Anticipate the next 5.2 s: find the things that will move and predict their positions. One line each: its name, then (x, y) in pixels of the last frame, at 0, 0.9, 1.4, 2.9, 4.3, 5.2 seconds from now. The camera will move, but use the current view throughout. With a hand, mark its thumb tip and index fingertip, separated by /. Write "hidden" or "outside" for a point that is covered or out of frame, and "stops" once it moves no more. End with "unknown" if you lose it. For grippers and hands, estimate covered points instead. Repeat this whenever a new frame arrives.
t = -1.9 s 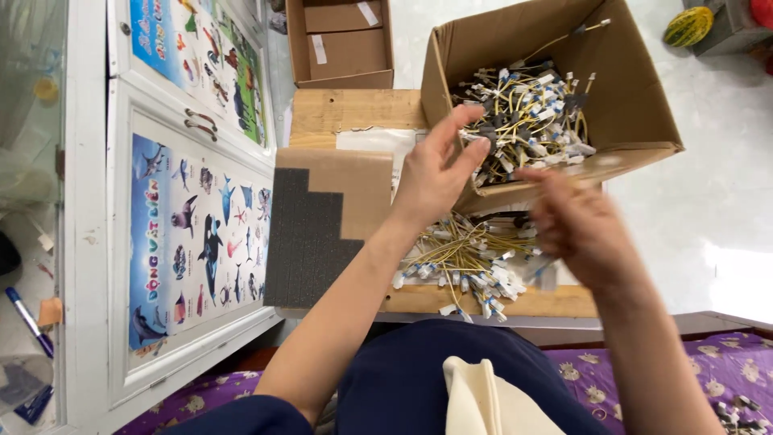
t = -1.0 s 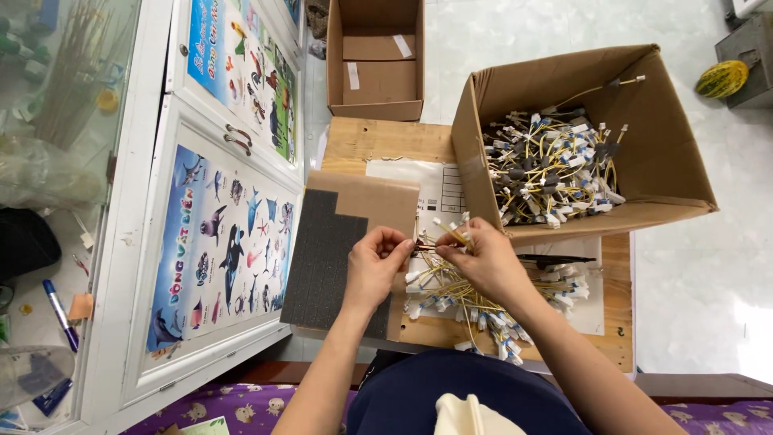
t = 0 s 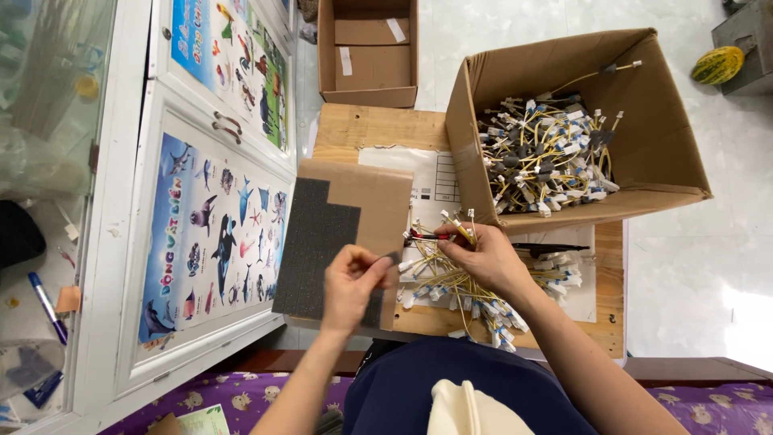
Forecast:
bunch of yellow wires with white connectors: (461, 232) (463, 229) (479, 240) (612, 219) (458, 228) (459, 227)
small gray foam square: (391, 259) (432, 246) (436, 264) hidden hidden hidden
small gray foam square: hidden hidden hidden hidden (371, 291) (431, 246)
left hand: (386, 262)/(378, 263) (421, 247)/(431, 256) (427, 257)/(438, 246) (573, 167)/(567, 128) (379, 317)/(376, 290) (425, 256)/(421, 252)
right hand: (440, 246)/(438, 242) (444, 247)/(444, 231) (450, 257)/(446, 253) (593, 200)/(558, 195) (434, 242)/(441, 239) (443, 242)/(444, 236)

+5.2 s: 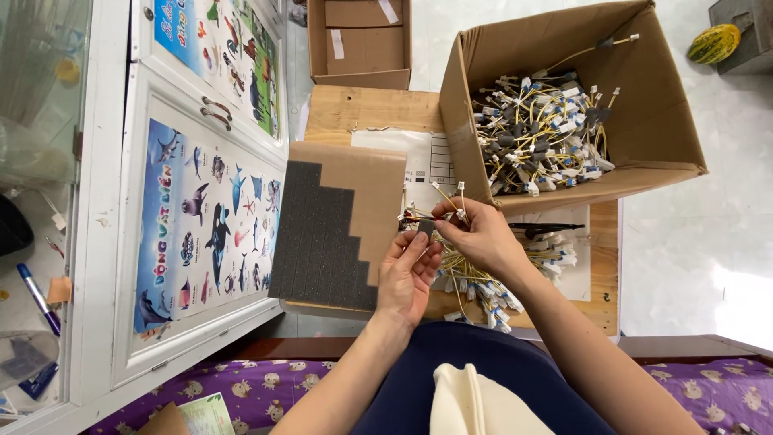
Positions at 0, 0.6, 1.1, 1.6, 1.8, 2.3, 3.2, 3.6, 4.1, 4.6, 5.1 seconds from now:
bunch of yellow wires with white connectors: (454, 209) (461, 205) (475, 218) (473, 222) (477, 223) (568, 216) (447, 221) (447, 223) (452, 217) (453, 217) (467, 225)
yellow wire with white connectors: (425, 220) (426, 220) (427, 234) (424, 237) (424, 240) hidden hidden hidden hidden hidden hidden
small gray foam square: hidden hidden hidden hidden hidden hidden hidden (346, 281) (416, 231) (421, 229) (414, 216)
left hand: (419, 239)/(416, 235) (400, 231)/(421, 247) (429, 243)/(422, 199) (429, 252)/(414, 185) (432, 246)/(426, 193) (515, 157)/(510, 122) (353, 275)/(356, 241) (357, 292)/(347, 274) (407, 242)/(406, 236) (415, 229)/(414, 229) (365, 200)/(432, 223)
right hand: (437, 224)/(438, 219) (439, 220)/(441, 218) (442, 232)/(441, 232) (441, 231)/(441, 236) (444, 231)/(443, 242) (540, 198)/(511, 205) (427, 227)/(432, 217) (426, 229)/(432, 223) (432, 224)/(431, 217) (435, 224)/(433, 216) (435, 231)/(434, 225)

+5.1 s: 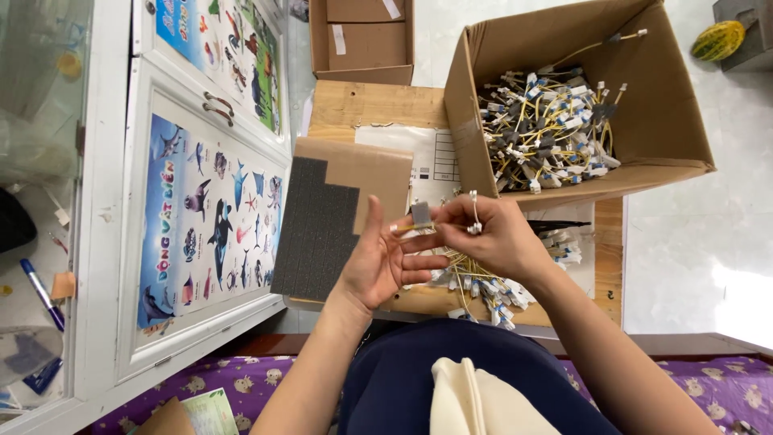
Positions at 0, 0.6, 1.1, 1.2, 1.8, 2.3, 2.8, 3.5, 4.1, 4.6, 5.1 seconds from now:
bunch of yellow wires with white connectors: (473, 222) (473, 243) (593, 210) (668, 200) (487, 216) (442, 219) (444, 220) (448, 219) (451, 220) (471, 227) (472, 230)
yellow wire with white connectors: (422, 226) (421, 243) (467, 204) (501, 166) hidden hidden hidden hidden hidden hidden hidden
yellow wire with white connectors: hidden hidden hidden hidden hidden hidden hidden (419, 216) (419, 220) (417, 232) (421, 235)
small gray foam square: (420, 214) (419, 243) hidden hidden hidden hidden hidden hidden hidden hidden hidden
small gray foam square: hidden (330, 169) (330, 169) (330, 169) (330, 169) (313, 171) (302, 173) (417, 226) (418, 224) (416, 233) (421, 234)
left hand: (371, 198)/(438, 220) (393, 214)/(413, 209) (451, 200)/(446, 176) (480, 158)/(474, 149) (426, 194)/(424, 192) (321, 182)/(324, 167) (314, 186)/(299, 168) (410, 233)/(408, 230) (406, 228)/(424, 248) (421, 243)/(417, 197) (421, 247)/(409, 179)
right hand: (441, 228)/(440, 222) (441, 247)/(437, 241) (590, 163)/(561, 149) (672, 156)/(633, 144) (460, 210)/(454, 206) (426, 222)/(427, 214) (426, 224)/(428, 216) (433, 221)/(430, 214) (434, 223)/(436, 214) (434, 230)/(435, 231) (438, 231)/(439, 240)

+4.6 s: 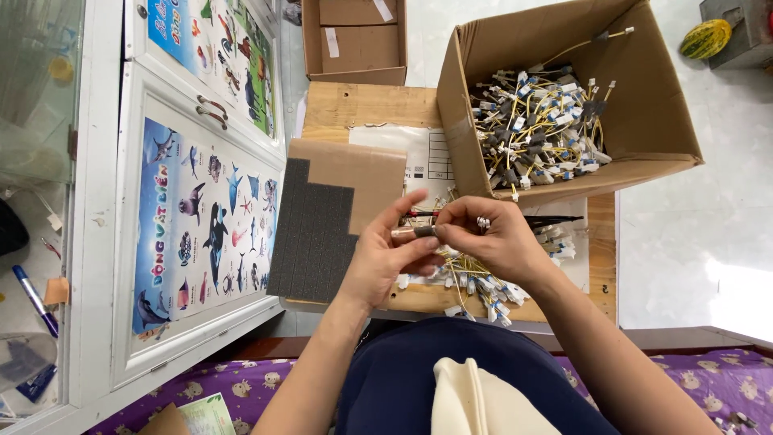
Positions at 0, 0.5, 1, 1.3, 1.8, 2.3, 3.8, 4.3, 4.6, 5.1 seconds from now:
bunch of yellow wires with white connectors: (479, 225) (480, 228) (585, 211) (575, 210) (449, 209) (446, 217) (451, 219) (452, 220) (463, 228) (468, 235)
yellow wire with white connectors: (425, 231) (429, 233) (450, 186) hidden hidden hidden hidden hidden hidden hidden
yellow wire with white connectors: hidden hidden hidden hidden hidden hidden (423, 215) (422, 218) (418, 232) (418, 232)
small gray foam square: (301, 170) (301, 170) (301, 170) (301, 170) (301, 170) hidden (424, 226) (423, 222) (415, 221) (418, 232)
left hand: (429, 241)/(424, 195) (430, 245)/(417, 177) (436, 174)/(436, 162) (533, 154)/(527, 112) (400, 200)/(394, 209) (300, 184)/(309, 158) (414, 233)/(415, 230) (419, 223)/(423, 237) (360, 199)/(423, 216) (406, 228)/(419, 220)
right hand: (443, 229)/(442, 230) (446, 229)/(447, 238) (608, 163)/(574, 156) (633, 166)/(553, 151) (425, 210)/(428, 210) (431, 219)/(436, 215) (434, 221)/(432, 214) (436, 222)/(437, 208) (436, 233)/(436, 229) (438, 240)/(437, 235)

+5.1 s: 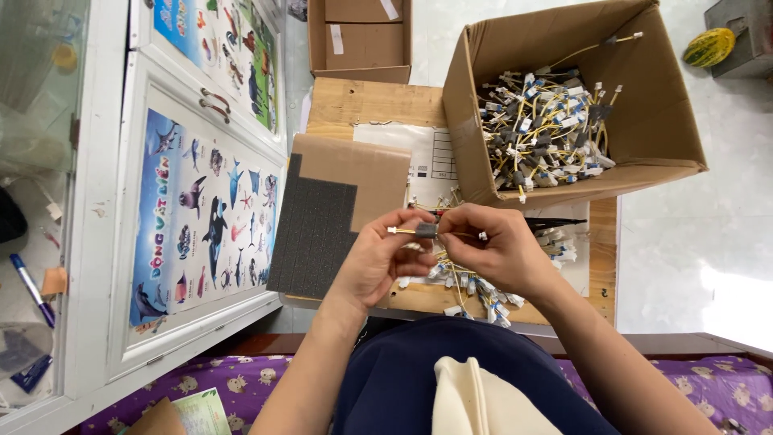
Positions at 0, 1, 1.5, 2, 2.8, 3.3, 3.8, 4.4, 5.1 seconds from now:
yellow wire with white connectors: (426, 231) (524, 146) hidden hidden hidden hidden hidden hidden hidden
yellow wire with white connectors: hidden (607, 214) (541, 182) (439, 207) (437, 210) (435, 209) (431, 210) (433, 214) (428, 227)
small gray foam square: (295, 166) (295, 166) (295, 166) (295, 166) (297, 167) (354, 183) (428, 221) stops
left hand: (414, 226)/(428, 219) (501, 147)/(498, 138) (501, 174)/(510, 165) (411, 194)/(407, 205) (300, 181)/(292, 161) (348, 196)/(346, 199) (420, 230)/(420, 230) (415, 222)/(423, 241) (401, 205)/(426, 197)
right hand: (446, 240)/(445, 235) (660, 174)/(632, 157) (524, 193)/(580, 134) (445, 223)/(434, 188) (439, 217)/(440, 210) (442, 218)/(441, 212) (442, 218)/(440, 209) (446, 217)/(448, 214) (448, 229)/(445, 220)

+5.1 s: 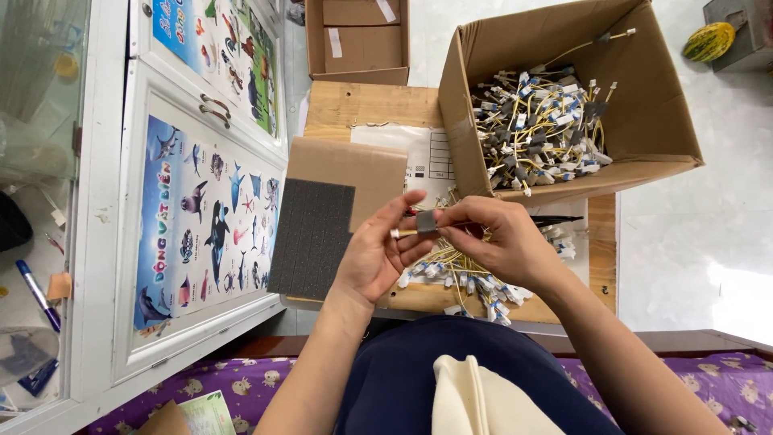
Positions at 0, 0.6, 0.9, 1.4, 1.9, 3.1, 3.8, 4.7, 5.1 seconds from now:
small gray foam square: hidden hidden hidden hidden (355, 322) (366, 180) (464, 266) (370, 196) (414, 228)
bunch of yellow wires with white connectors: hidden hidden hidden (450, 245) (456, 259) (463, 230) (471, 212) (463, 209) (471, 202)
left hand: (398, 208)/(423, 200) (432, 244)/(423, 192) (373, 207)/(354, 160) (370, 306)/(376, 275) (367, 298)/(343, 315) (380, 214)/(361, 191) (468, 296)/(441, 277) (373, 207)/(361, 210) (405, 239)/(401, 228)
right hand: (445, 232)/(442, 223) (448, 235)/(449, 252) (522, 155)/(528, 137) (462, 256)/(446, 232) (465, 261)/(455, 250) (446, 246)/(435, 227) (452, 217)/(437, 208) (446, 211)/(443, 206) (454, 204)/(447, 204)

